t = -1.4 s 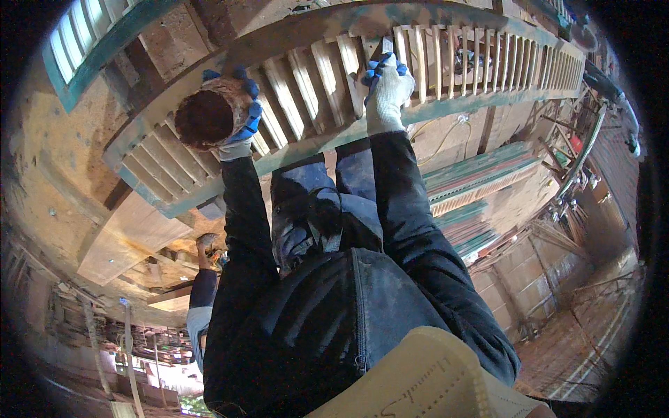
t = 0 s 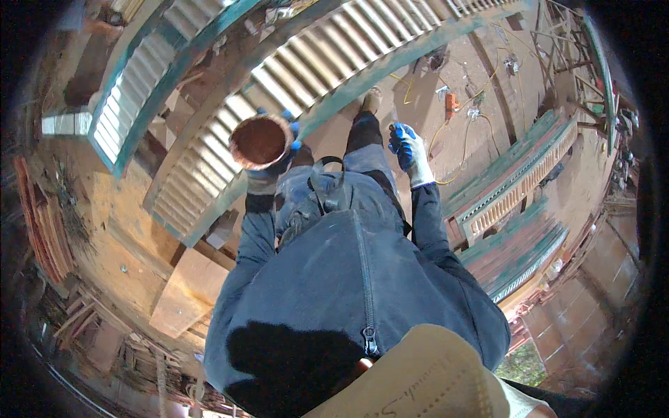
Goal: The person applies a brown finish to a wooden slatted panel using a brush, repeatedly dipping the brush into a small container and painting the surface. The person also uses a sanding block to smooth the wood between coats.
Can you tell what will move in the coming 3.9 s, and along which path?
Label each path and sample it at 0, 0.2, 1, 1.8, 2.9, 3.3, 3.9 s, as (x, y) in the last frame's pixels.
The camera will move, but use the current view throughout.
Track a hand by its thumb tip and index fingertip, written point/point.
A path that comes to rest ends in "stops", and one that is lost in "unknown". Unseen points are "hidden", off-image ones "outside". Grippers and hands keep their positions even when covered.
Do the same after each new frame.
small round container of brown paste: (261, 142) (276, 132) (388, 61) (401, 39) (473, 4) (457, 8) (430, 22)
narrow metal putty knife: (394, 122) (432, 101) hidden (502, 9) outside outside hidden
left hand: (249, 132)/(269, 116) (278, 112)/(300, 99) (374, 45)/(388, 32) (359, 18)/(401, 8) outside outside (396, 14)/outside
right hand: (396, 125)/(391, 127) (432, 102)/(427, 105) (477, 50)/(476, 54) (507, 21)/(501, 15) unknown

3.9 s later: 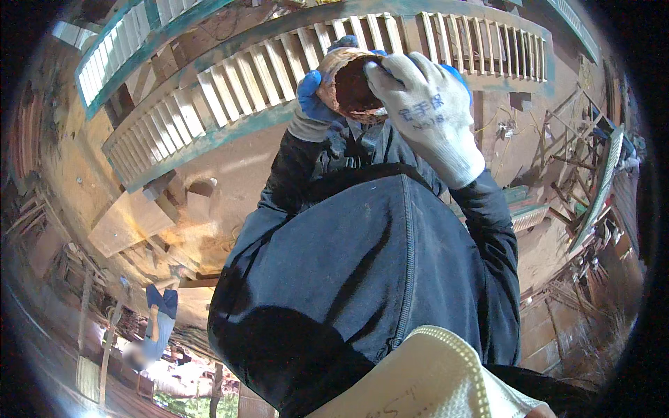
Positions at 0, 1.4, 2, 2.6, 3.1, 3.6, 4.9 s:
small round container of brown paste: (353, 85) (373, 85) (279, 56) (278, 49) (284, 42) stops
narrow metal putty knife: hidden (414, 94) (459, 92) (417, 77) (433, 83) (415, 76) (421, 77)
left hand: (305, 74)/(348, 43) (337, 67)/(367, 58) (270, 45)/(287, 33) (268, 36)/(286, 25) (273, 32)/(310, 24) (273, 33)/(304, 18) (277, 30)/(298, 17)
right hand: (384, 93)/(370, 74) (434, 98)/(425, 96) (461, 97)/(453, 92) (442, 88)/(425, 78) (438, 97)/(436, 85) (428, 99)/(424, 89) (427, 100)/(425, 86)

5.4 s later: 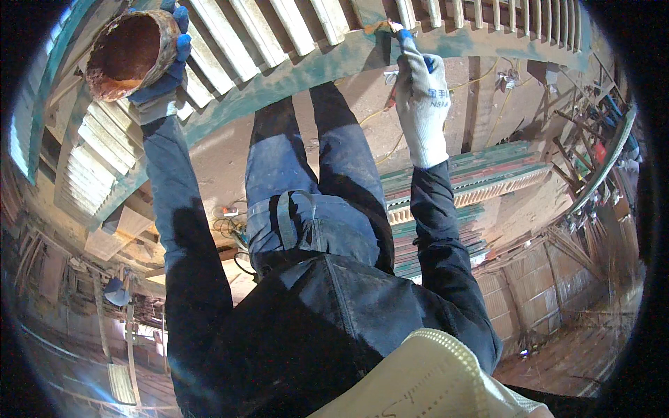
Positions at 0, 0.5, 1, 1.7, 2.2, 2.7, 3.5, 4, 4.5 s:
small round container of brown paste: (132, 54) (132, 54) (132, 54) (132, 54) (132, 55) (132, 55) (132, 57) (139, 60) (140, 65)
narrow metal putty knife: (397, 29) (398, 31) (386, 35) (381, 36) (380, 34) (380, 29) (386, 23) outside outside
left hand: (110, 54)/(151, 8) (108, 55)/(144, 9) (112, 53)/(149, 9) (110, 56)/(150, 7) (110, 52)/(152, 4) (116, 50)/(135, 14) (114, 60)/(134, 21) (116, 55)/(139, 17) (125, 48)/(146, 16)
right hand: (401, 72)/(399, 53) (401, 74)/(402, 54) (394, 71)/(393, 50) (394, 71)/(392, 45) (386, 69)/(390, 33) (390, 71)/(390, 48) (390, 66)/(390, 44) outside outside

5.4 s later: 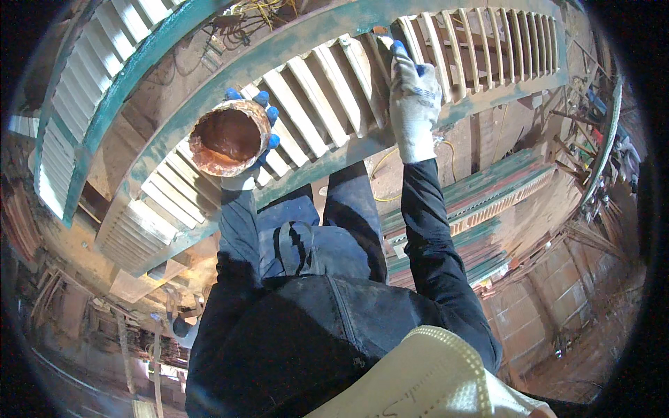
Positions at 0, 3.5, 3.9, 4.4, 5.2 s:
small round container of brown paste: (229, 137) (224, 129) (223, 130) (220, 131) (386, 79)
narrow metal putty knife: (386, 40) (376, 32) (379, 33) (403, 38) (531, 116)
left hand: (207, 121)/(229, 94) (213, 112)/(225, 92) (209, 117)/(225, 91) (209, 114)/(225, 90) (377, 46)/(409, 33)
right hand: (402, 76)/(396, 45) (366, 62)/(381, 39) (368, 69)/(378, 40) (394, 67)/(414, 45) (531, 127)/(526, 125)

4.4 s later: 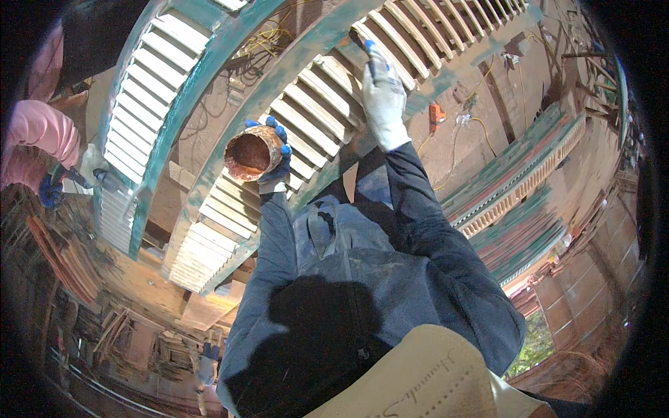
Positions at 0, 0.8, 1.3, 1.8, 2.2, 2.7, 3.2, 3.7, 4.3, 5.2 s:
small round container of brown paste: (252, 154) (356, 79) (430, 5) (436, 15) (452, 13) (453, 7) outside (485, 2) stops
narrow metal putty knife: (363, 40) (522, 62) outside (519, 7) (522, 12) (523, 1) (527, 5) outside outside outside
left hand: (240, 143)/(247, 123) (339, 56)/(361, 35) outside outside outside outside outside outside outside outside
right hand: (366, 65)/(374, 42) (526, 73)/(521, 73) outside (528, 21)/(527, 12) (531, 24)/(532, 20) (535, 19)/(530, 8) (536, 19)/(530, 8) outside outside outside

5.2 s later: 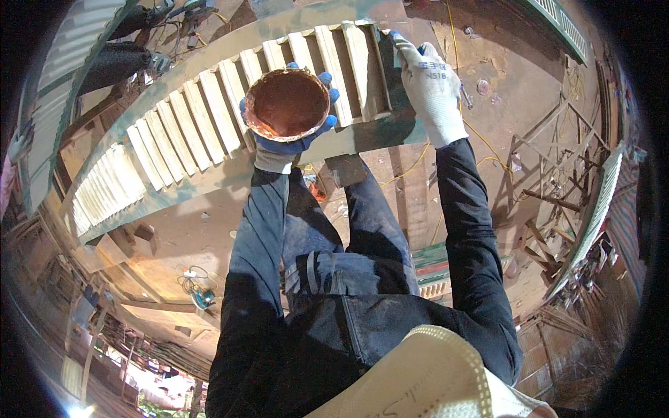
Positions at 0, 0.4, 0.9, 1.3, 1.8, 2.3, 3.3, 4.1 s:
small round container of brown paste: (286, 106) (286, 98) (289, 97) (291, 97) (292, 96) (291, 95) (279, 87) (260, 175)
narrow metal putty knife: (389, 32) (394, 22) (383, 22) (383, 22) (381, 23) (395, 20) (399, 151) (243, 243)
left hand: (240, 96)/(296, 69) (246, 87)/(300, 64) (249, 89)/(301, 66) (246, 89)/(301, 64) (249, 88)/(303, 64) (250, 87)/(301, 64) (261, 80)/(297, 64) (193, 152)/(270, 130)
right hand: (407, 54)/(402, 43) (412, 47)/(404, 29) (401, 53)/(388, 36) (405, 49)/(394, 31) (402, 49)/(392, 31) (410, 46)/(400, 30) (396, 162)/(401, 147) (273, 279)/(280, 243)

